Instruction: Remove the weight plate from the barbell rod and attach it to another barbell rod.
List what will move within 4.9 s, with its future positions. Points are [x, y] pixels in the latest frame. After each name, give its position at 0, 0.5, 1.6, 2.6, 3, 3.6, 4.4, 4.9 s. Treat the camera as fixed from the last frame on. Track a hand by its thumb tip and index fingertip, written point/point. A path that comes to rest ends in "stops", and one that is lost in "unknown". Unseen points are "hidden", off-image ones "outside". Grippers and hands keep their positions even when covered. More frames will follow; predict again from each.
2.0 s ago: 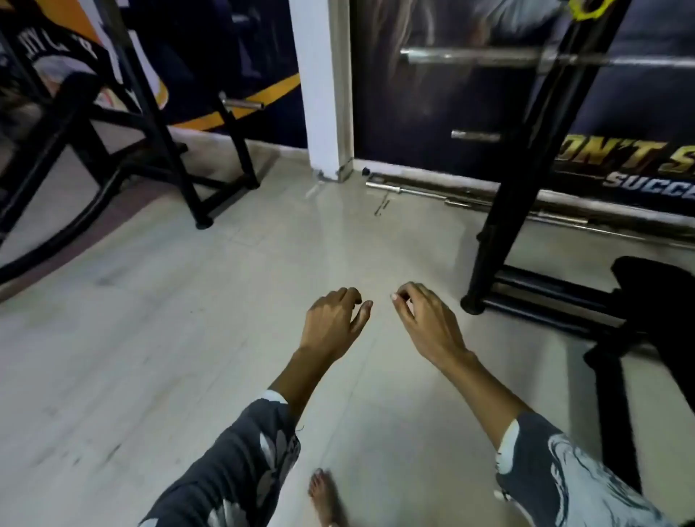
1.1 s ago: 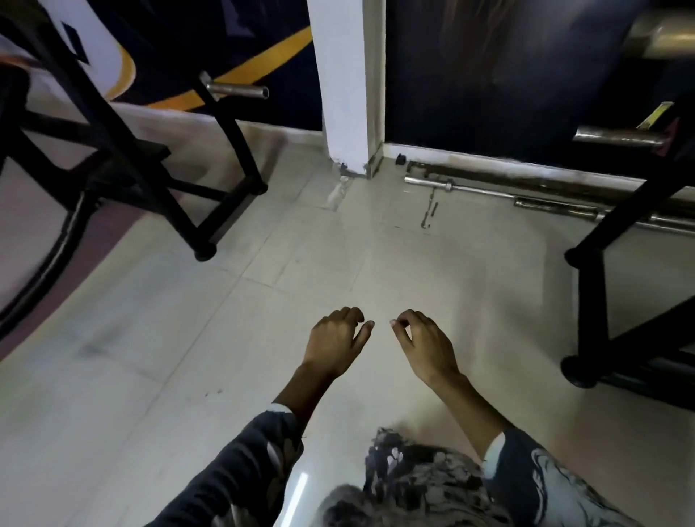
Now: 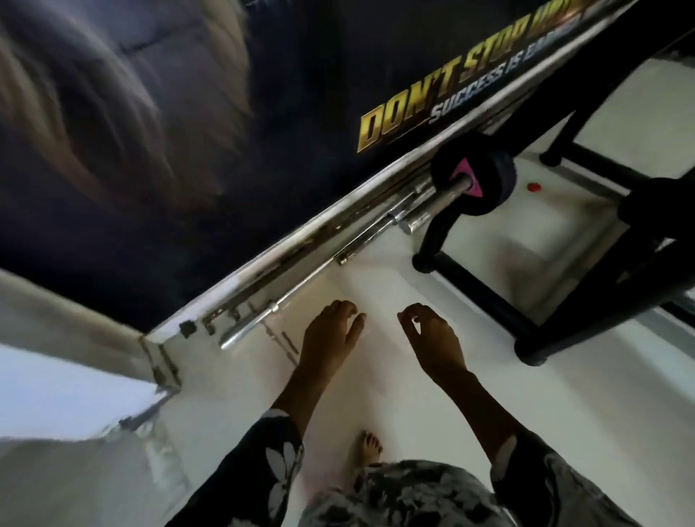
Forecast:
black weight plate with pink triangle: [469, 177] [469, 177] [440, 192] [431, 303] hidden hidden hidden outside
left hand: [361, 313]/[354, 307] [414, 185]/[413, 185] [435, 177]/[431, 165] [426, 254]/[418, 240] unknown
right hand: [400, 313]/[402, 319] [466, 180]/[473, 179] [452, 189]/[471, 190] [469, 315]/[514, 333] unknown

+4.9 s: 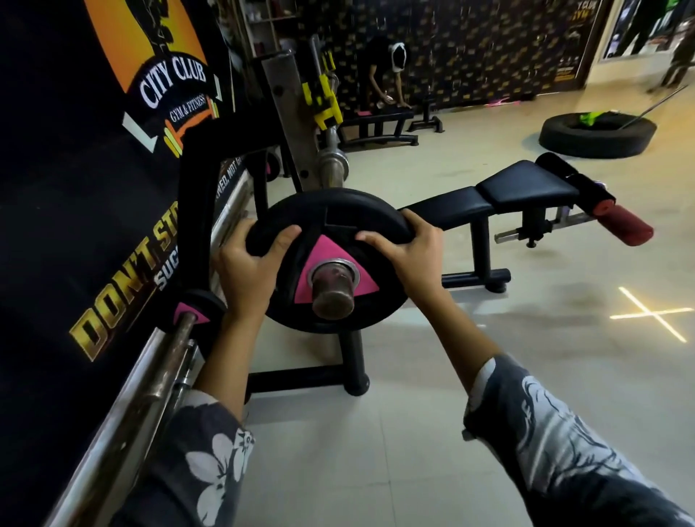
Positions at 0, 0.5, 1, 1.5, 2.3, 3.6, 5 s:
black weight plate with pink triangle: [332, 263] [330, 187] [331, 163] [327, 166] stops
black weight plate with pink triangle: [190, 314] [190, 314] [190, 314] [190, 314] [190, 314] [195, 312] [261, 391]
left hand: [293, 222]/[278, 229] [299, 157]/[289, 168] [303, 137]/[296, 152] [306, 170]/[292, 157] [231, 435]/[223, 409] [172, 304]/[167, 302] [64, 445]/[105, 394]
right hand: [355, 228]/[381, 231] [347, 157]/[367, 170] [350, 135]/[366, 146] [353, 170]/[368, 158] [275, 420]/[292, 404] [195, 301]/[195, 290] [195, 429]/[243, 414]

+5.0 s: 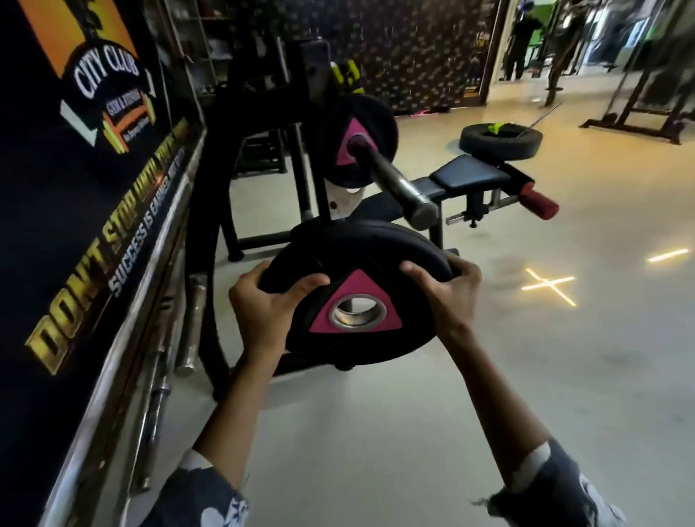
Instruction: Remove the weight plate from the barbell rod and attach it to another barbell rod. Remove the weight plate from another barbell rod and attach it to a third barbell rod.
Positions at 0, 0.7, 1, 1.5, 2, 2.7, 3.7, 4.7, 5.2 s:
black weight plate with pink triangle: [356, 297] [384, 235] [367, 216] [345, 180] [345, 174] [335, 153] [335, 153] hidden hidden
left hand: [323, 272]/[301, 265] [405, 184]/[379, 192] [388, 164]/[366, 168] [345, 130]/[313, 116] [337, 121]/[312, 117] [395, 217]/[382, 215] [596, 346]/[579, 345] [650, 213]/[639, 216] [648, 171]/[639, 174]
right hand: [399, 259]/[407, 265] [453, 169]/[448, 192] [428, 157]/[428, 172] [383, 125]/[392, 112] [375, 118]/[380, 110] [425, 213]/[425, 207] [630, 358]/[630, 364] [668, 218]/[669, 223] [663, 169]/[664, 174]

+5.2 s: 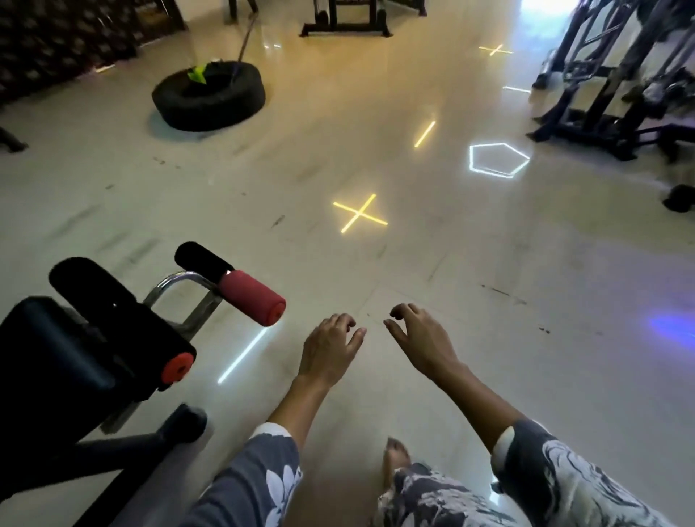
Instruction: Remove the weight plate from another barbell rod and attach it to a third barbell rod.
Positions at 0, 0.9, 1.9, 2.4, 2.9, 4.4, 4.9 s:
left hand: [363, 329]/[352, 326] [220, 126]/[217, 134] outside outside outside outside outside
right hand: [386, 321]/[393, 316] [231, 118]/[236, 123] outside outside outside outside outside

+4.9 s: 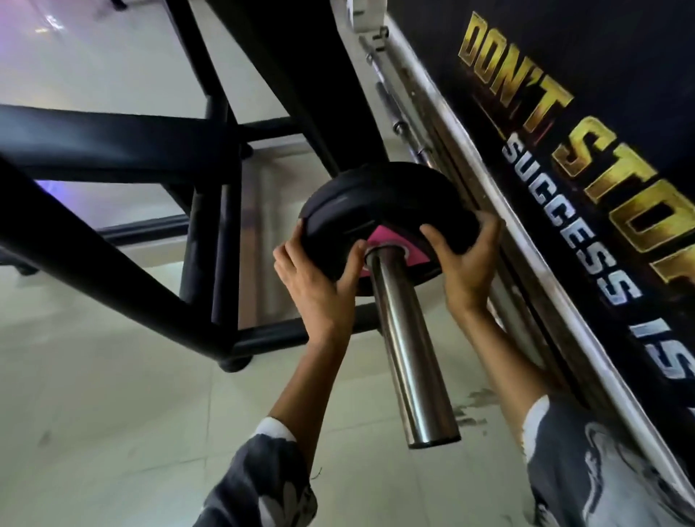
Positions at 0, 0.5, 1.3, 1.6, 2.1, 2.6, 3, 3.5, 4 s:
black weight plate with pink triangle: [386, 234] [399, 302] outside hidden hidden hidden hidden hidden hidden
left hand: [363, 242]/[307, 221] [380, 302]/[346, 274] unknown
right hand: [424, 225]/[460, 213] [449, 276]/[457, 262] outside unknown

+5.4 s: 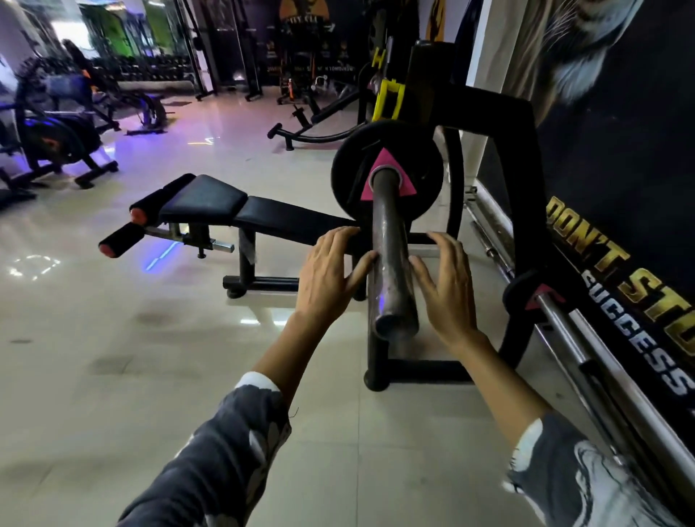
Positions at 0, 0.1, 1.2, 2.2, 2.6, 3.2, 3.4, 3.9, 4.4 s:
black weight plate with pink triangle: [541, 297] [541, 297] [541, 297] [546, 288] [567, 323] [658, 402] [634, 397] [412, 332] [395, 265]
left hand: [373, 252]/[358, 233] [377, 282]/[362, 259] [598, 324]/[578, 317] [545, 277]/[534, 275] [565, 311]/[538, 314] [664, 382]/[611, 379] [646, 374]/[580, 383] [382, 301]/[345, 308] [372, 221]/[349, 233]
right hand: [413, 256]/[428, 231] [418, 283]/[435, 255] [637, 335]/[638, 335] [566, 278]/[569, 281] [596, 310]/[594, 318] outside outside/[694, 381] [475, 295]/[484, 308] [435, 226]/[456, 250]

